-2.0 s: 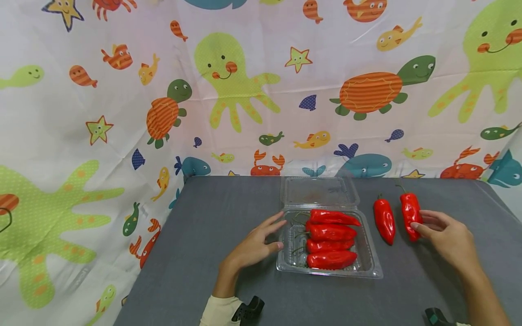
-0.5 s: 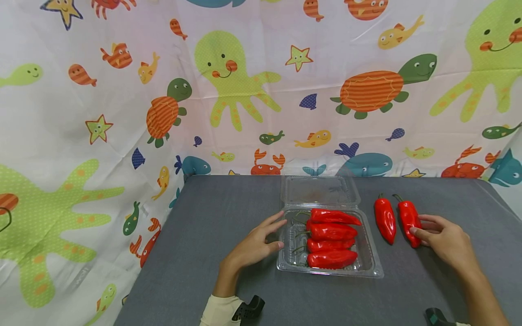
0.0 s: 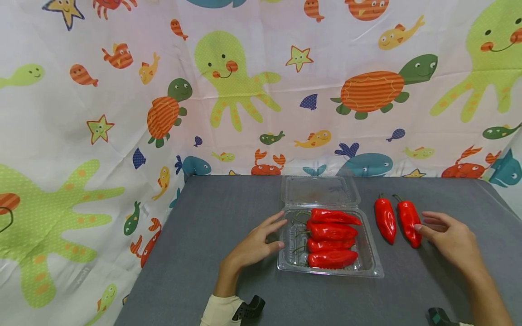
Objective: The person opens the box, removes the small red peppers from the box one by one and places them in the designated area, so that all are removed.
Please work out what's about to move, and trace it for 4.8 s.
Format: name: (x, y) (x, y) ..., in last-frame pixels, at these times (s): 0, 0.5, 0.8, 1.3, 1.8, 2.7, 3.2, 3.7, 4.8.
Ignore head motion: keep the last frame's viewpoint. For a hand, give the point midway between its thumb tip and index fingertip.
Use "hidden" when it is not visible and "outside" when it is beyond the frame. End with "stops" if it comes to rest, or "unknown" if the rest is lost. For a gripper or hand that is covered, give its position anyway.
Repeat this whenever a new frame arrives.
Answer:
right hand: (419, 219) (413, 210) (402, 207) (389, 208) (375, 213) (348, 224) (339, 228) (336, 230) (337, 235)

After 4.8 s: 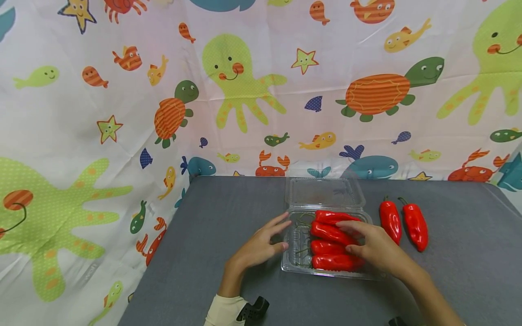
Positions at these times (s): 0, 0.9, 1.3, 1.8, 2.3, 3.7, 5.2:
small red pepper: (334, 235) (344, 227) (357, 219) (383, 213) (406, 204) (439, 217) (441, 222)
right hand: (341, 237) (353, 233) (367, 225) (388, 213) (410, 209) (445, 220) (449, 226)

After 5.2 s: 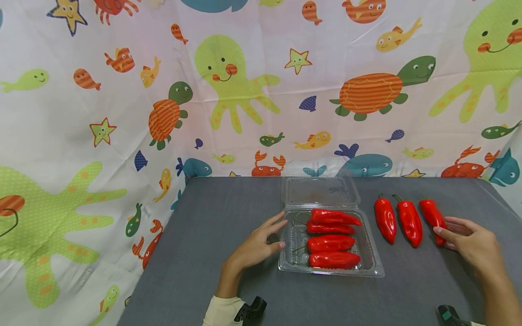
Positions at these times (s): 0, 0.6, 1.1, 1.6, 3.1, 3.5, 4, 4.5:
right hand: (442, 222) (442, 220) (437, 211) (417, 202) (357, 223) (347, 232) (337, 238) (331, 246)

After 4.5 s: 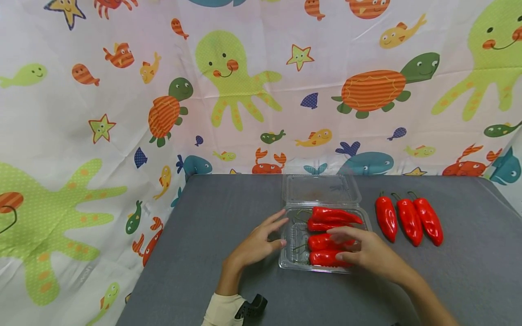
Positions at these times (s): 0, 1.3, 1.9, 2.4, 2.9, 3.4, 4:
small red pepper: (332, 259) (328, 259) (327, 259) (327, 256) (337, 242) (358, 226) (396, 210)
right hand: (332, 244) (331, 252) (331, 255) (333, 250) (344, 238) (365, 222) (404, 206)

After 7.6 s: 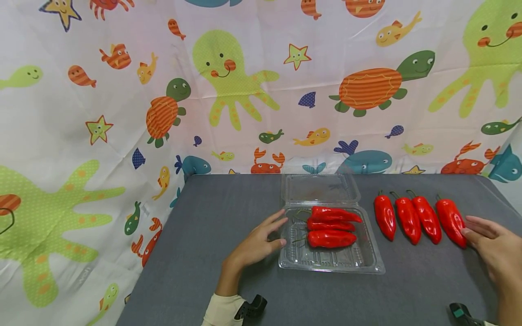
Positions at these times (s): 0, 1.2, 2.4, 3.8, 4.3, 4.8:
right hand: (462, 220) (464, 201) (393, 193) (336, 226) (332, 229) (330, 231)

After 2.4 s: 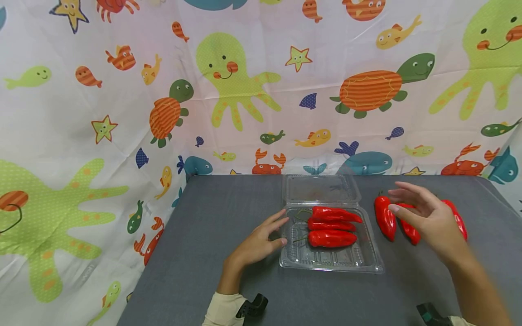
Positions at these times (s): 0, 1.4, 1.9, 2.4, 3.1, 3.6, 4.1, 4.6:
small red pepper: (331, 238) (331, 238) (331, 238) (331, 238) (327, 244) stops
right hand: (393, 194) (336, 226) (332, 229) (330, 230) (329, 235) (327, 240) stops

